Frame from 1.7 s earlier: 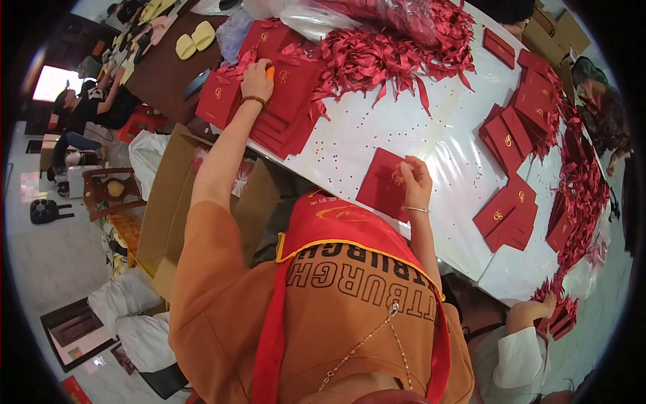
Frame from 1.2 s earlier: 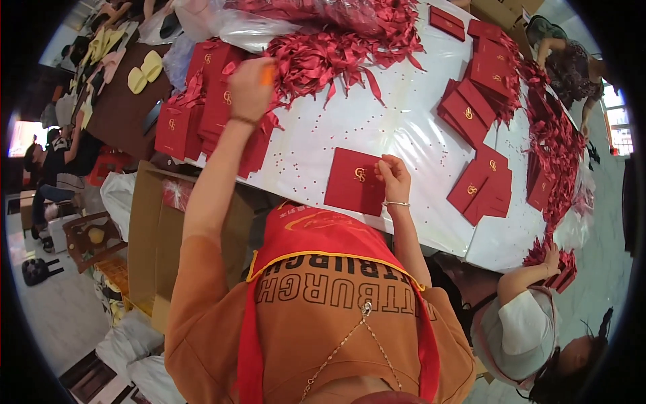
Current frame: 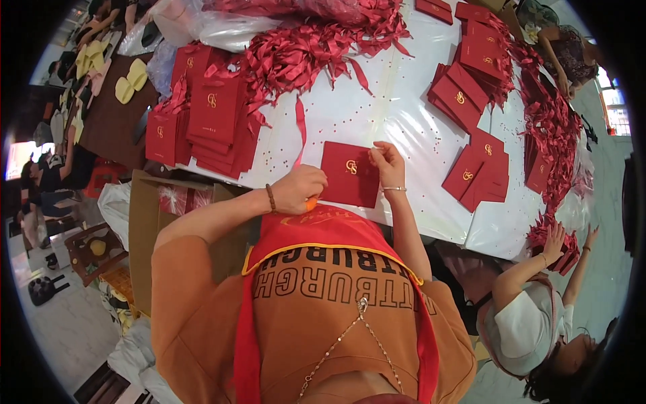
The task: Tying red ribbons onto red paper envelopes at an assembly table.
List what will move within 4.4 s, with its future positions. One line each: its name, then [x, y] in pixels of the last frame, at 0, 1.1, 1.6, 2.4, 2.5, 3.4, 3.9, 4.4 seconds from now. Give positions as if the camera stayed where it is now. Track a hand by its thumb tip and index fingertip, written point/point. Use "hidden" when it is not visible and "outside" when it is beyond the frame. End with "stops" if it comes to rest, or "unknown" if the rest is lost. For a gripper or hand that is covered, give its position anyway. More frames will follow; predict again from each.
red paper envelope bag with gold logo: [349, 175] [349, 186] [349, 187] [352, 195] [355, 194] [344, 185] [351, 182] [352, 181]
orange-handled threading tool: [311, 203] [327, 158] [337, 161] hidden hidden [349, 154] [317, 167] [260, 166]
red satin ribbon: [301, 126] [280, 157] [281, 156] [280, 161] [281, 164] [304, 184] [334, 159] [323, 148]
left hand: [318, 194]/[315, 192] [331, 156]/[333, 154] [339, 156]/[339, 154] [346, 163]/[347, 156] [351, 165]/[351, 158] [348, 162]/[347, 163] [323, 162]/[326, 140] [275, 158]/[286, 140]
right hand: [373, 151]/[373, 145] [350, 161]/[352, 152] [349, 162]/[350, 154] [350, 163]/[350, 155] [353, 163]/[353, 156] [352, 172]/[355, 168] [359, 159]/[364, 150] [357, 157]/[362, 149]

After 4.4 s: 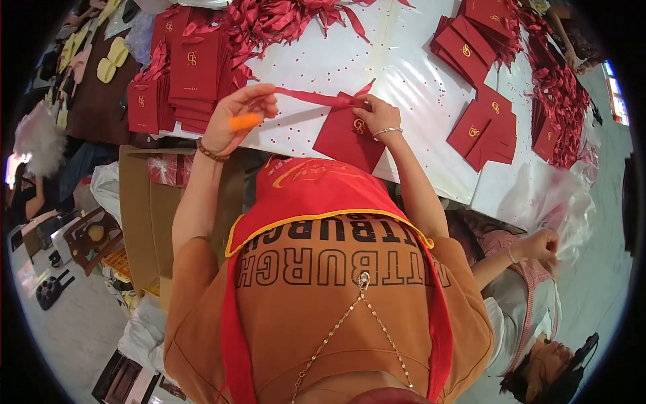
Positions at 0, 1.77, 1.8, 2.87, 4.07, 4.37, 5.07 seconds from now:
red paper envelope bag with gold logo: [349, 135] [339, 135] [339, 135] [343, 139] [335, 141] [330, 135] [330, 134]
orange-handled threading tool: [245, 121] [346, 115] [346, 115] [352, 119] [349, 121] [349, 108] [348, 87]
red satin ribbon: [317, 99] [308, 112] [308, 112] [305, 117] [333, 90] [317, 141] [325, 137]
left hand: [261, 110]/[273, 91] [354, 113]/[356, 112] [352, 112]/[353, 111] [354, 114]/[354, 112] [347, 113]/[347, 105] [348, 114]/[342, 115] [360, 88]/[349, 104]
right hand: [354, 110]/[359, 101] [363, 116]/[364, 110] [363, 116]/[364, 110] [364, 120]/[367, 114] [360, 126]/[359, 117] [356, 126]/[355, 118] [360, 130]/[359, 121]

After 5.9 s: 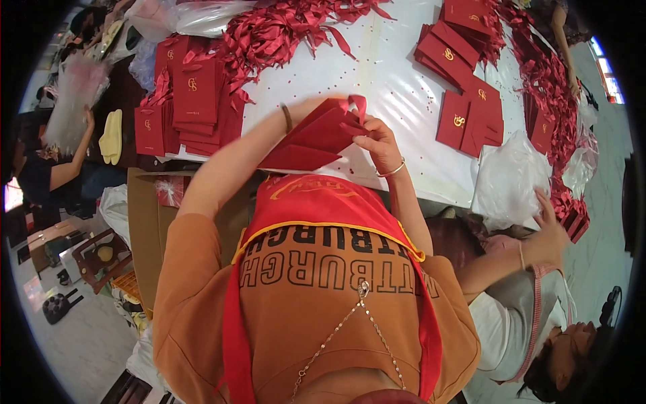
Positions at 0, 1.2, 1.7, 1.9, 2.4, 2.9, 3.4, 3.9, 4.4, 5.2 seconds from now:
red paper envelope bag with gold logo: [315, 139] [349, 147] [350, 153] [350, 154] [351, 155] [349, 158] [350, 159] [343, 156] [340, 155] [343, 149]
orange-handled threading tool: hidden [298, 143] [332, 126] [334, 126] [336, 126] [341, 129] [345, 127] [338, 115] [336, 123] [303, 101]
red satin ribbon: [356, 106] [344, 98] [354, 95] [355, 96] [356, 97] [356, 96] [356, 97] [350, 98] [354, 107] [383, 113]
red satin ribbon: hidden [310, 78] [298, 109] [298, 111] [298, 112] [299, 113] [298, 117] [317, 147] [302, 138] [321, 132]
left hand: [338, 93]/[353, 99] [300, 135]/[301, 133] [336, 125]/[337, 125] [337, 123]/[338, 121] [339, 124]/[338, 123] [338, 126]/[341, 116] [340, 125]/[344, 116] [343, 114]/[334, 112] [338, 131]/[337, 134] [305, 94]/[290, 99]
right hand: [357, 141]/[362, 135] [351, 119]/[342, 111] [350, 127]/[351, 119] [347, 131]/[348, 122] [346, 131]/[347, 121] [347, 131]/[345, 120] [349, 132]/[345, 121] [347, 136]/[353, 126] [342, 140]/[346, 131] [344, 127]/[350, 120]

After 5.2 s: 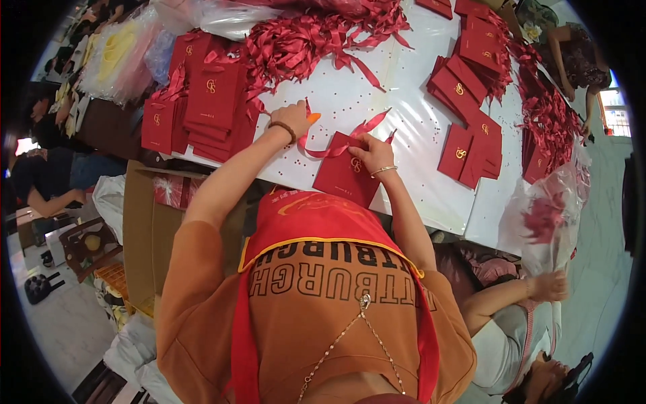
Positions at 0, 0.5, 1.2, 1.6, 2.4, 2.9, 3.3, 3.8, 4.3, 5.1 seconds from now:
red paper envelope bag with gold logo: [348, 170] [345, 174] [355, 176] [354, 176] [352, 177] [353, 177] [346, 173] [345, 172] [346, 174] [333, 151]
orange-handled threading tool: [313, 118] [346, 126] [356, 152] [363, 158] [365, 161] [365, 163] [365, 151] [357, 127] [366, 140] [307, 117]
red satin ribbon: [390, 137] [389, 141] [389, 146] [385, 143] [383, 144] [386, 149] [381, 147] [376, 146] [378, 143] [353, 109]
red satin ribbon: [328, 151] [332, 150] [380, 130] [376, 129] [374, 129] [375, 130] [339, 173] [345, 172] [344, 171] [352, 126]
left hand: [315, 112]/[299, 115] [351, 125]/[355, 123] [361, 149]/[365, 145] [366, 155]/[369, 154] [367, 162]/[370, 155] [369, 158]/[372, 151] [365, 154]/[359, 157] [359, 125]/[352, 125] [368, 140]/[362, 139] [314, 115]/[316, 100]
right hand: [351, 148]/[357, 141] [350, 154]/[359, 140] [378, 163]/[383, 155] [375, 162]/[379, 154] [375, 165]/[377, 160] [376, 168]/[377, 160] [370, 167]/[372, 161] [373, 168]/[375, 163] [371, 168]/[372, 160] [356, 152]/[373, 134]

